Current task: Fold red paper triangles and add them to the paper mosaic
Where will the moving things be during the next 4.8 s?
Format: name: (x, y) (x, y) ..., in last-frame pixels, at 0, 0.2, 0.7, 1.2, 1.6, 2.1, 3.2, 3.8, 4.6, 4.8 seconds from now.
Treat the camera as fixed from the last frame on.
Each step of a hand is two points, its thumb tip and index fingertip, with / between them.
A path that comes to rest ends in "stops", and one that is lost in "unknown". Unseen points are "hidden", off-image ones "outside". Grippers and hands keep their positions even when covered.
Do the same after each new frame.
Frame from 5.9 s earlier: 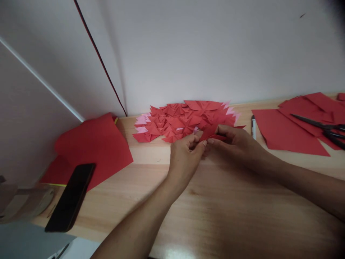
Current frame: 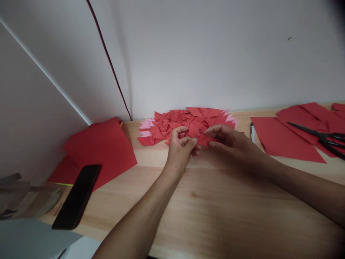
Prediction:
folded red origami paper: (200, 136) (202, 136) (208, 138) (210, 135) (208, 141) (210, 147) (205, 143) (210, 146) (211, 144) (207, 140)
left hand: (200, 138)/(187, 131) (201, 139)/(190, 134) (202, 143)/(200, 135) (203, 141)/(204, 138) (204, 139)/(203, 141) (206, 142)/(204, 143) (199, 140)/(197, 142) (204, 144)/(201, 144) (209, 149)/(207, 152) (205, 147)/(203, 150)
right hand: (209, 143)/(205, 135) (210, 143)/(207, 136) (212, 137)/(205, 134) (210, 137)/(212, 143) (215, 136)/(213, 121) (210, 141)/(210, 140) (220, 138)/(211, 135) (209, 140)/(214, 150) (207, 140)/(218, 150) (213, 133)/(210, 141)

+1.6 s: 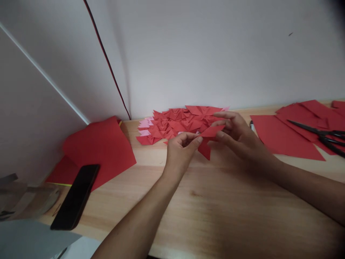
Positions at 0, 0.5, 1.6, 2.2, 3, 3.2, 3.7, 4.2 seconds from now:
left hand: (203, 137)/(202, 140) (206, 141)/(203, 142) (199, 139)/(197, 140) (203, 142)/(201, 143) (209, 148)/(206, 151) (205, 146)/(202, 148) (201, 143)/(199, 145) (203, 144)/(199, 144)
right hand: (215, 134)/(212, 119) (210, 139)/(210, 138) (219, 136)/(211, 134) (208, 138)/(214, 148) (207, 139)/(218, 149) (212, 131)/(210, 140) (209, 142)/(207, 140) (208, 144)/(208, 146)

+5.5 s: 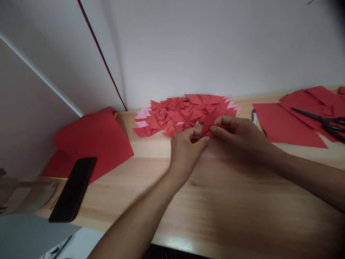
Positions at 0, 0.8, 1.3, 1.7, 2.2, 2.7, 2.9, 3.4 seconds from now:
right hand: (210, 129)/(216, 134) (213, 129)/(218, 133) (212, 129)/(218, 134) (211, 128)/(216, 134) (210, 131)/(214, 134) (208, 133)/(212, 136) stops

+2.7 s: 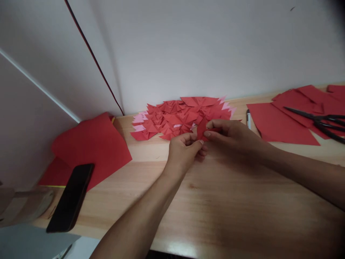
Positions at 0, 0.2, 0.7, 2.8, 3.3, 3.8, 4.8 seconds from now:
folded red origami paper: (202, 130) (204, 131) (202, 129) (206, 125) (213, 129) (208, 127) (209, 130)
left hand: (205, 141)/(203, 143) (205, 141)/(203, 143) (206, 139)/(203, 144) (209, 134)/(207, 145) (212, 142)/(211, 150) (210, 137)/(209, 147) (211, 139)/(210, 148)

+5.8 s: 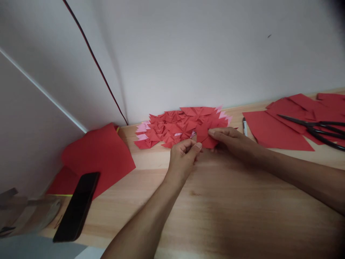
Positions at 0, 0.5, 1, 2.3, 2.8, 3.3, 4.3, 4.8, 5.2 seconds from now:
folded red origami paper: (205, 138) (201, 137) (205, 137) (203, 137) (204, 143) (203, 145) (204, 147) (202, 147) (204, 144)
left hand: (203, 143)/(202, 153) (196, 137)/(195, 146) (199, 139)/(196, 149) (201, 142)/(200, 146) (199, 144)/(203, 151) (196, 144)/(200, 153) (198, 141)/(201, 151) (198, 138)/(199, 151) (200, 145)/(200, 143)
right hand: (208, 132)/(213, 148) (207, 133)/(213, 150) (206, 138)/(199, 133) (204, 140)/(203, 137) (203, 141)/(206, 142) (202, 142)/(196, 141) (204, 141)/(200, 142) (204, 143)/(201, 141) (203, 140)/(210, 144)

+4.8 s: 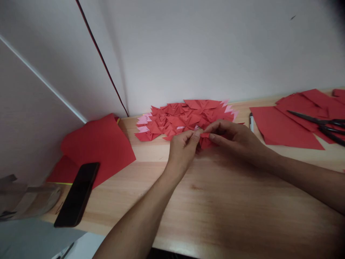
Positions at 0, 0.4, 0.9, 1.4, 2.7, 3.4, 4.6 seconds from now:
folded red origami paper: (206, 141) (208, 138) (208, 138) (201, 139) (205, 132) (206, 131) (208, 131)
left hand: (202, 131)/(202, 145) (204, 139)/(203, 136) (203, 136)/(202, 128) (196, 130)/(193, 125) (201, 135)/(201, 130) (202, 134)/(203, 130) (203, 135)/(208, 133)
right hand: (209, 137)/(205, 135) (208, 133)/(214, 139) (208, 129)/(212, 135) (208, 141)/(206, 136) (210, 133)/(208, 128) (212, 131)/(211, 127) (215, 130)/(214, 133)

